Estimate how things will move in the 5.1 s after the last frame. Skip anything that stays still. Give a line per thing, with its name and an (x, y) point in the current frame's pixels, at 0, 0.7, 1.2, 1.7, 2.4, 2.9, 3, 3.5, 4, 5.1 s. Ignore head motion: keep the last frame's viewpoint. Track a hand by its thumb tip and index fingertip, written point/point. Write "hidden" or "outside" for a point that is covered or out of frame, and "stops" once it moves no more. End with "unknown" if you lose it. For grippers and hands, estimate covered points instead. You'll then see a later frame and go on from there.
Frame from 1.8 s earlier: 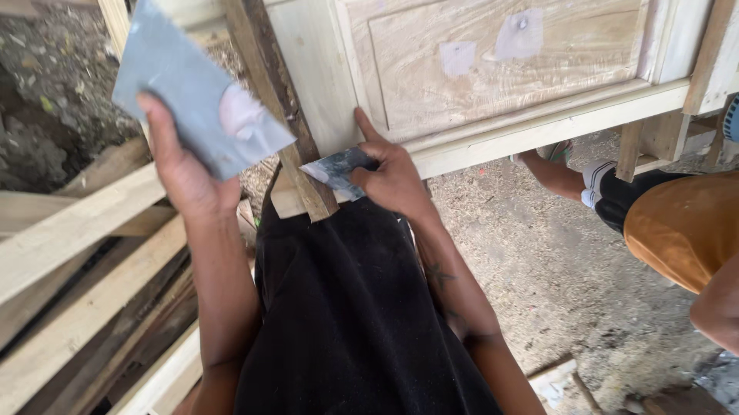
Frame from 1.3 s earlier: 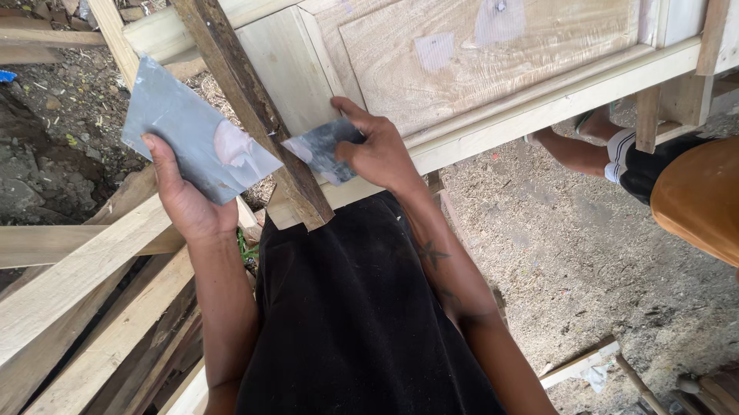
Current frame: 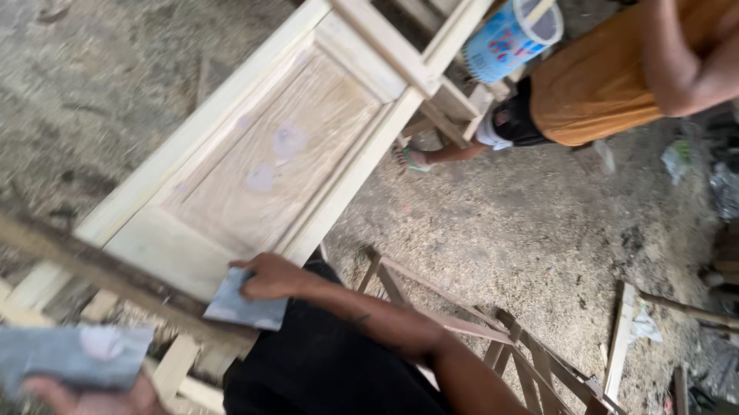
large metal plate with pink putty: (72, 355) (97, 352) (110, 339) (164, 277) (162, 285) (100, 354) (115, 346) (196, 274) (244, 227) (238, 187)
small metal scraper: (246, 302) (206, 271) (261, 266) (293, 238) (323, 208) (315, 198) (311, 200) (273, 246) (299, 230) (330, 183)
left hand: (20, 409)/(11, 361) (51, 387)/(58, 352) (59, 370)/(70, 333) (117, 291)/(129, 266) (118, 309)/(113, 279) (60, 405)/(59, 366) (78, 392)/(76, 355) (172, 290)/(190, 274) (224, 234)/(251, 229) (207, 213)/(236, 193)
right hand: (244, 295)/(241, 290) (206, 261)/(209, 260) (263, 259)/(255, 253) (291, 238)/(287, 230) (321, 209)/(316, 202) (316, 203)/(316, 194) (312, 206)/(311, 195) (297, 235)/(268, 256) (321, 211)/(294, 232) (332, 182)/(332, 183)

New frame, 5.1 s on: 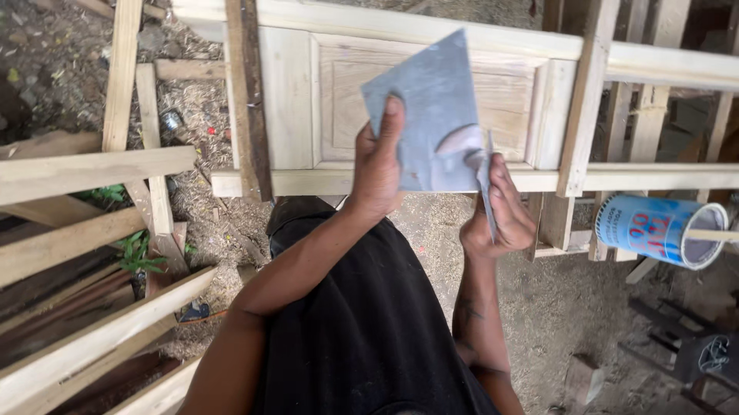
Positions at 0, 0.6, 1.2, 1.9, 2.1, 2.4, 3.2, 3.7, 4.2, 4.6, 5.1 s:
large metal plate with pink putty: (427, 118) (360, 81) (364, 93) (242, 123) (238, 144) (297, 115) (388, 115) (389, 111) (399, 106) (391, 120) (254, 223)
small metal scraper: (486, 190) (477, 173) (480, 179) (515, 176) (517, 169) (532, 167) (553, 110) (535, 79) (499, 84) (472, 100) (390, 142)
left hand: (392, 110)/(416, 120) (330, 60)/(348, 40) (353, 76)/(353, 52) (215, 121)/(227, 74) (206, 150)/(217, 119) (270, 111)/(280, 89) (373, 110)/(373, 100) (376, 117)/(378, 109) (386, 107)/(400, 116) (382, 122)/(398, 125) (237, 239)/(232, 224)
right hand: (485, 191)/(491, 191) (470, 172)/(478, 158) (478, 182)/(479, 168) (511, 179)/(518, 169) (515, 173)/(522, 161) (531, 173)/(539, 161) (552, 113)/(553, 102) (537, 77)/(535, 77) (517, 91)/(496, 91) (480, 103)/(459, 113) (405, 133)/(385, 134)

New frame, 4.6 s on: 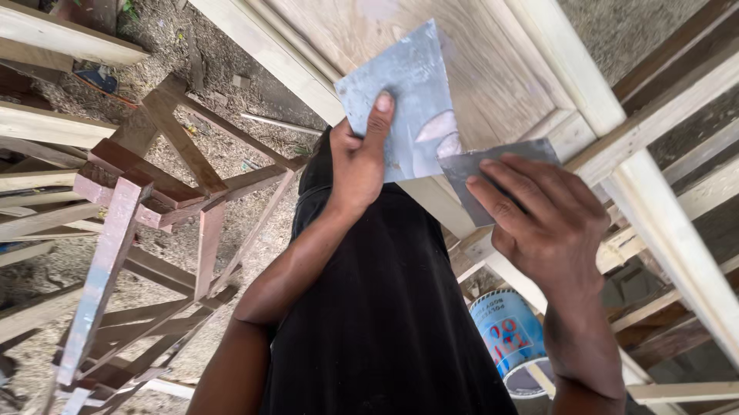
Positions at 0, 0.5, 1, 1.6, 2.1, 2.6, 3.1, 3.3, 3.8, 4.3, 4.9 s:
large metal plate with pink putty: (401, 108) (112, 72) outside (4, 140) (18, 134) (21, 135) (17, 73) (6, 77) outside outside (3, 114)
small metal scraper: (499, 179) (377, 132) (178, 67) outside outside outside (66, 90) (86, 128) (142, 167) outside outside
left hand: (388, 102)/(402, 121) (51, 73)/(80, 44) outside outside outside/(9, 128) outside/(8, 125) outside/(32, 83) outside/(52, 126) outside outside outside
right hand: (504, 189)/(474, 179) (401, 139)/(379, 119) (189, 70)/(167, 49) outside outside outside (94, 122)/(48, 131) (108, 162)/(77, 168) (154, 199)/(128, 196) outside outside

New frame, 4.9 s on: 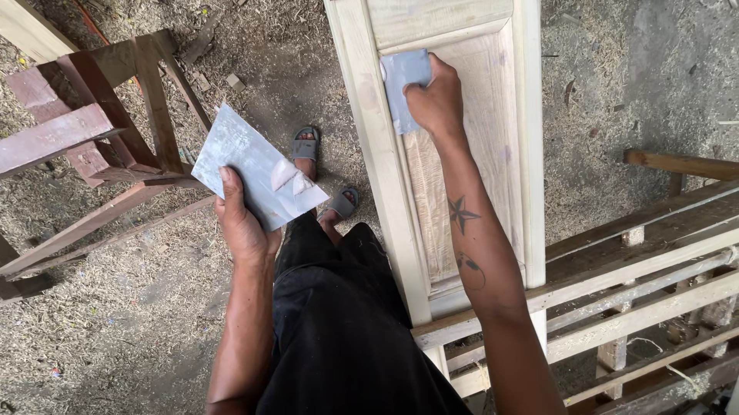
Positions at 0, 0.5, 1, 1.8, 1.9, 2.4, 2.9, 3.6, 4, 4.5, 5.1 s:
large metal plate with pink putty: (255, 169) (254, 170) (257, 170) (280, 163) (293, 147) (306, 173) (286, 177) stops
small metal scraper: (408, 89) (435, 142) (434, 173) (455, 169) (470, 162) (455, 59) (469, 49) (466, 59) (493, 55) (491, 53) (505, 55)
left hand: (222, 172)/(240, 157) (223, 172)/(237, 157) (225, 170)/(241, 156) (249, 163)/(266, 146) (262, 148)/(283, 132) (279, 169)/(298, 155) (260, 176)/(275, 165) (258, 180)/(274, 171) (258, 182)/(274, 172) (257, 181)/(273, 172) (263, 180)/(279, 172)
right hand: (411, 86)/(408, 66) (436, 145)/(436, 124) (435, 174)/(435, 154) (452, 172)/(457, 154) (466, 169)/(475, 150) (478, 74)/(455, 50) (489, 62)/(461, 45) (471, 77)/(442, 62) (510, 71)/(473, 54) (497, 71)/(466, 51) (516, 73)/(483, 55)

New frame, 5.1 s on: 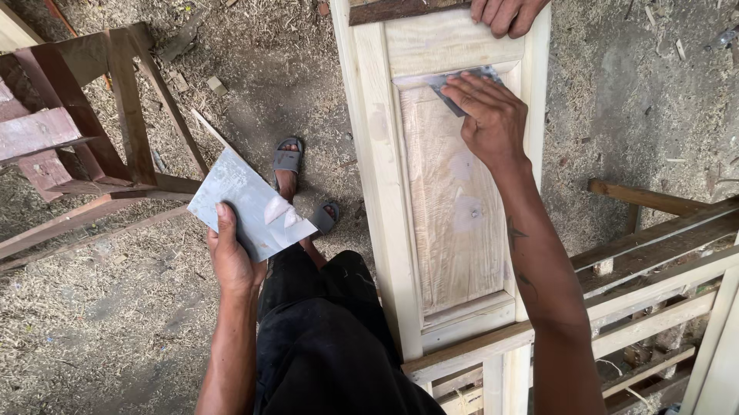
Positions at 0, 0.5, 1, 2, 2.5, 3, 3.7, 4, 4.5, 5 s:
large metal plate with pink putty: (248, 205) (254, 202) (271, 183) (215, 187) (199, 204) (218, 199) (223, 205) (218, 208) (220, 210) (220, 215)
small metal scraper: (465, 90) (443, 86) (445, 162) (428, 112) (438, 94) (451, 123) (465, 105) (459, 117) (457, 112) (455, 101)
left hand: (220, 208)/(238, 195) (228, 206)/(240, 190) (247, 184)/(267, 174) (187, 203)/(216, 213) (167, 221)/(191, 201) (187, 211)/(203, 189) (191, 214)/(210, 195) (186, 217)/(202, 200) (187, 220)/(208, 204) (188, 224)/(202, 204)
right hand: (475, 106)/(446, 88) (456, 104)/(425, 89) (459, 164)/(432, 163) (451, 118)/(417, 107) (455, 107)/(421, 92) (471, 133)/(433, 119) (478, 121)/(447, 100) (473, 134)/(443, 116) (461, 132)/(433, 111) (467, 116)/(433, 104)

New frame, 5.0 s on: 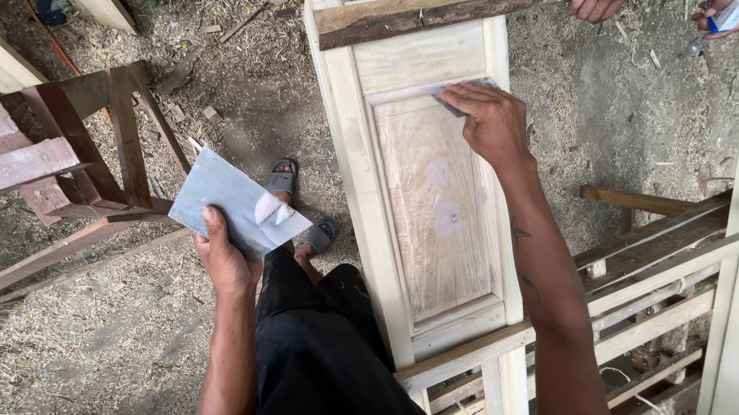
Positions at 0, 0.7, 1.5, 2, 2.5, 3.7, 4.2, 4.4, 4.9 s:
large metal plate with pink putty: (236, 204) (232, 201) (227, 200) (235, 199) (265, 179) (207, 197) (221, 202) stops
small metal scraper: (464, 97) (443, 94) (436, 104) (434, 105) (456, 151) (445, 99) (438, 94) (434, 88) (446, 91)
left hand: (206, 211)/(217, 193) (202, 210)/(215, 191) (197, 206)/(212, 191) (207, 204)/(222, 190) (239, 181)/(254, 169) (173, 211)/(187, 187) (189, 210)/(204, 195) stops
right hand: (475, 112)/(443, 99) (452, 112)/(423, 97) (444, 125)/(417, 101) (440, 121)/(415, 99) (470, 163)/(447, 141) (457, 110)/(431, 97) (445, 110)/(422, 91) (447, 114)/(419, 87) (455, 105)/(429, 92)

